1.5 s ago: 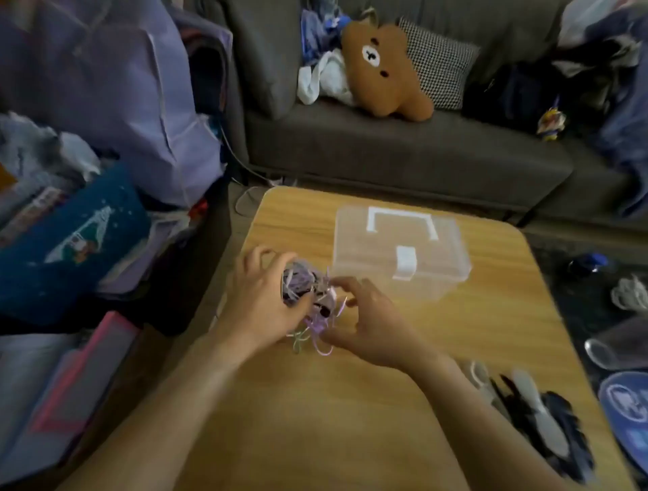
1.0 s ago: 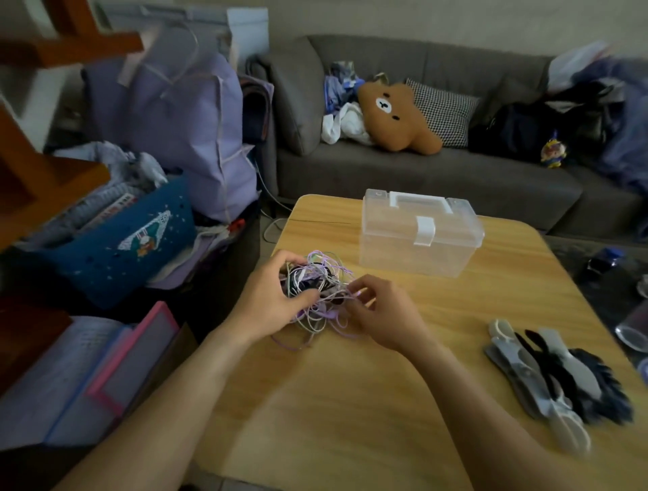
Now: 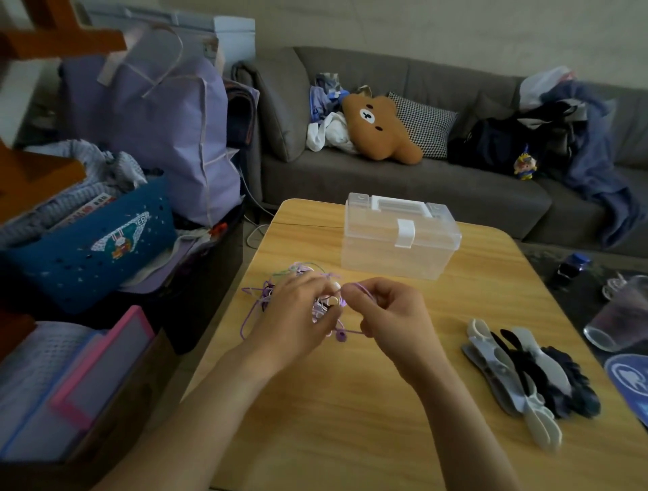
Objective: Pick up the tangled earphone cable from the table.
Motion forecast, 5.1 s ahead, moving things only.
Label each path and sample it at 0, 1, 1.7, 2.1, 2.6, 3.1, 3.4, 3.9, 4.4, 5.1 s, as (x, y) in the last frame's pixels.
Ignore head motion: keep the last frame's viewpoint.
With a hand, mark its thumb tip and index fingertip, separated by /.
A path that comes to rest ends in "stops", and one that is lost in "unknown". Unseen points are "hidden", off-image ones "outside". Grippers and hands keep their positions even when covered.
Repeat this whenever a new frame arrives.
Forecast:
tangled bundle of earphone cables: (316, 302) (315, 299) (315, 295) (322, 301) (332, 303) (331, 305) (329, 312) (338, 319) (336, 313) (333, 324)
light purple earphone cable: (362, 291) (377, 283) (379, 278) (373, 322) (364, 296) (412, 282) (398, 317) (361, 320) (378, 321) (373, 295)
left hand: (339, 303)/(340, 299) (310, 284)/(319, 280) (322, 286)/(321, 296) (331, 284)/(326, 306) (338, 302)/(344, 300) (356, 306)/(352, 294) (348, 306)/(342, 313) (350, 309)/(350, 293) (337, 289)/(324, 286) (347, 309)/(339, 296)
right hand: (345, 286)/(345, 299) (402, 275)/(411, 298) (417, 272)/(419, 279) (368, 271)/(382, 256) (377, 269)/(371, 279) (465, 261)/(453, 260) (422, 264)/(435, 255) (351, 309)/(355, 310) (381, 278)/(382, 281) (372, 268)/(372, 273)

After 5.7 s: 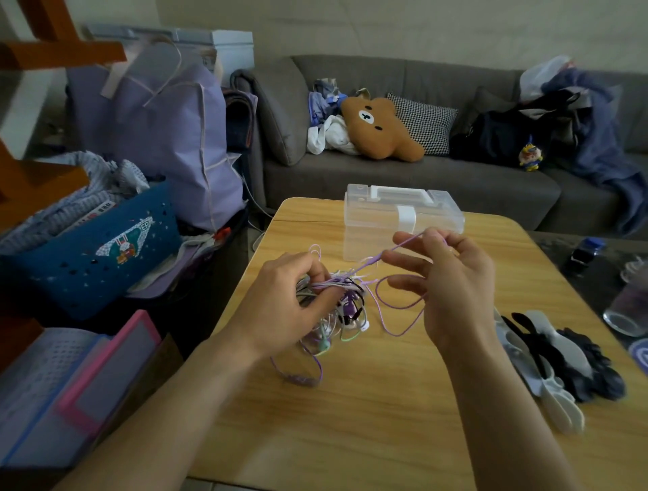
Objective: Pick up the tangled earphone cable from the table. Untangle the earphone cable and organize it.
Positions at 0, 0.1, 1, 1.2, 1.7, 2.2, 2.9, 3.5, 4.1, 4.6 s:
tangled bundle of earphone cables: (337, 307) (339, 307) (351, 306) (349, 310) (345, 324) (355, 317) (363, 311) (358, 322) (349, 341) (360, 345)
light purple earphone cable: (388, 265) (391, 263) (408, 239) (403, 253) (364, 294) (379, 287) hidden hidden hidden hidden
left hand: (342, 289)/(321, 291) (343, 289)/(318, 291) (338, 291)/(356, 279) (364, 298)/(367, 297) (359, 294)/(363, 294) (366, 300)/(375, 279) (331, 315)/(356, 264) (346, 279)/(342, 277) (347, 291)/(343, 295) (365, 278)/(348, 291)
right hand: (431, 231)/(420, 233) (446, 228)/(434, 228) (468, 198)/(459, 196) (440, 210)/(430, 216) (358, 299)/(344, 276) (378, 296)/(380, 294) (393, 263)/(393, 266) (378, 272)/(378, 274) (356, 289)/(345, 296) (360, 287)/(348, 304)

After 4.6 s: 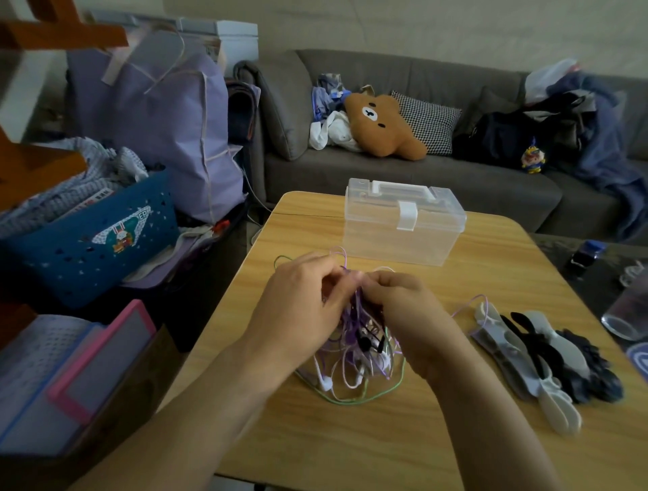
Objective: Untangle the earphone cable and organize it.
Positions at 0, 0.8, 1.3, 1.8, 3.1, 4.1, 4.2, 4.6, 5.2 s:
tangled bundle of earphone cables: (357, 339) (352, 322) (349, 323) (350, 329) (343, 335) (344, 340) (349, 347) (347, 348) (343, 342)
light purple earphone cable: hidden hidden (340, 257) hidden hidden (354, 223) (349, 218) (341, 236) (329, 263)
left hand: (365, 271)/(347, 284) (346, 259)/(343, 268) (332, 239)/(333, 265) (319, 243)/(328, 260) (298, 264)/(300, 218) (298, 279)/(321, 220) (326, 281)/(330, 204) (346, 303)/(357, 278) (326, 257)/(324, 260)
right hand: (359, 281)/(346, 298) (369, 272)/(367, 287) (362, 272)/(365, 281) (366, 284)/(368, 275) (352, 279)/(349, 285) (353, 285)/(351, 300) (349, 287)/(346, 300) (348, 288)/(345, 300) (354, 303)/(348, 300)

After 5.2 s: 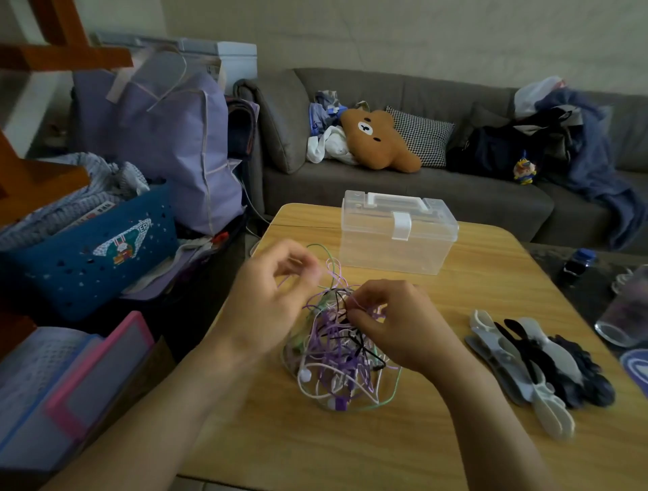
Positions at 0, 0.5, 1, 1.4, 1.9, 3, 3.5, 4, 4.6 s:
tangled bundle of earphone cables: (340, 349) (337, 348) (334, 349) (334, 349) (336, 356) (338, 344) (343, 343) (329, 338) (332, 343)
light purple earphone cable: (326, 271) (299, 261) (287, 267) (279, 271) (230, 298) (262, 268) (214, 314) (204, 283) (268, 275)
left hand: (322, 266)/(321, 268) (301, 268)/(308, 243) (308, 270)/(316, 274) (249, 282)/(265, 261) (333, 296)/(343, 279) (247, 277)/(245, 245) (329, 283)/(349, 242) (299, 256)/(301, 262) (252, 274)/(261, 267)
right hand: (351, 310)/(345, 308) (343, 302)/(336, 303) (345, 306)/(334, 303) (351, 299)/(337, 295) (343, 298)/(332, 292) (347, 296)/(346, 297) (344, 270)/(345, 266) (342, 294)/(339, 287) (345, 305)/(341, 301)

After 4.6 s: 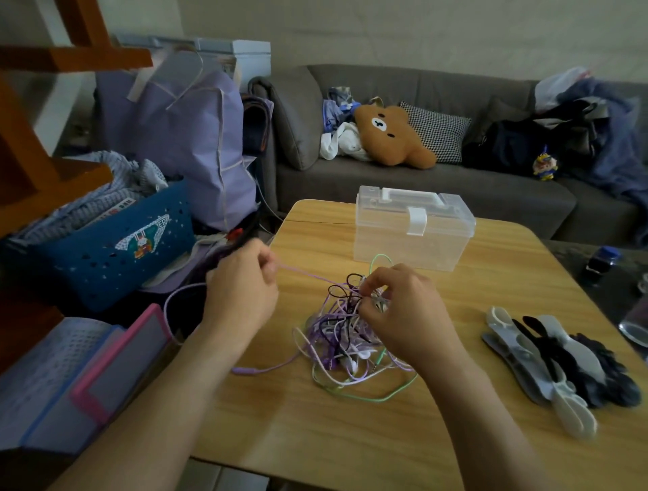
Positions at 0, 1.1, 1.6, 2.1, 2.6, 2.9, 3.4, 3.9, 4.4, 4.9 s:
tangled bundle of earphone cables: (347, 336) (334, 330) (329, 315) (330, 321) (331, 319) (329, 320) (329, 332) (402, 312) (431, 300) (437, 301)
light purple earphone cable: (283, 268) (225, 307) (230, 296) (233, 292) (284, 258) (286, 257) (297, 261) (251, 291) (258, 264) (260, 290)
left hand: (268, 267)/(277, 261) (317, 252)/(327, 264) (298, 250)/(306, 267) (319, 249)/(309, 278) (324, 253)/(287, 270) (325, 254)/(301, 269) (337, 262)/(321, 269) (259, 262)/(243, 270) (314, 278)/(314, 268) (330, 309)/(339, 303)
right hand: (360, 299)/(356, 295) (345, 283)/(349, 279) (342, 287)/(349, 273) (347, 284)/(343, 275) (345, 283)/(355, 274) (348, 282)/(350, 271) (323, 296)/(328, 273) (436, 262)/(425, 249) (351, 331)/(353, 314) (390, 328)/(384, 325)

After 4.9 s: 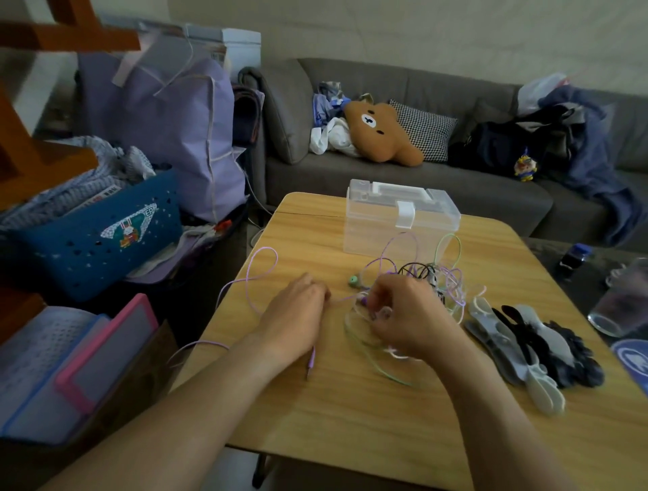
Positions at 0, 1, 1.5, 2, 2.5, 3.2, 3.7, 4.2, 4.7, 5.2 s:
tangled bundle of earphone cables: (423, 289) (441, 315) (439, 318) (416, 337) (443, 337) stops
light purple earphone cable: (251, 278) (272, 245) (319, 279) (249, 234) (301, 260) (359, 281) (331, 278) (344, 272) (374, 278) (336, 298)
left hand: (320, 297)/(329, 292) (246, 249)/(225, 215) (345, 286)/(345, 276) (203, 191)/(233, 209) (289, 233)/(299, 255) (292, 291)/(278, 317) (346, 277)/(352, 282) (316, 266)/(301, 297) (349, 283)/(334, 317) (361, 284)/(344, 322)
right hand: (378, 315)/(372, 312) (349, 276)/(347, 285) (333, 275)/(344, 263) (395, 283)/(388, 290) (364, 272)/(378, 227) (514, 237)/(499, 243) (334, 270)/(336, 299) (523, 243)/(536, 236) (439, 240)/(428, 259) (332, 299)/(334, 307)

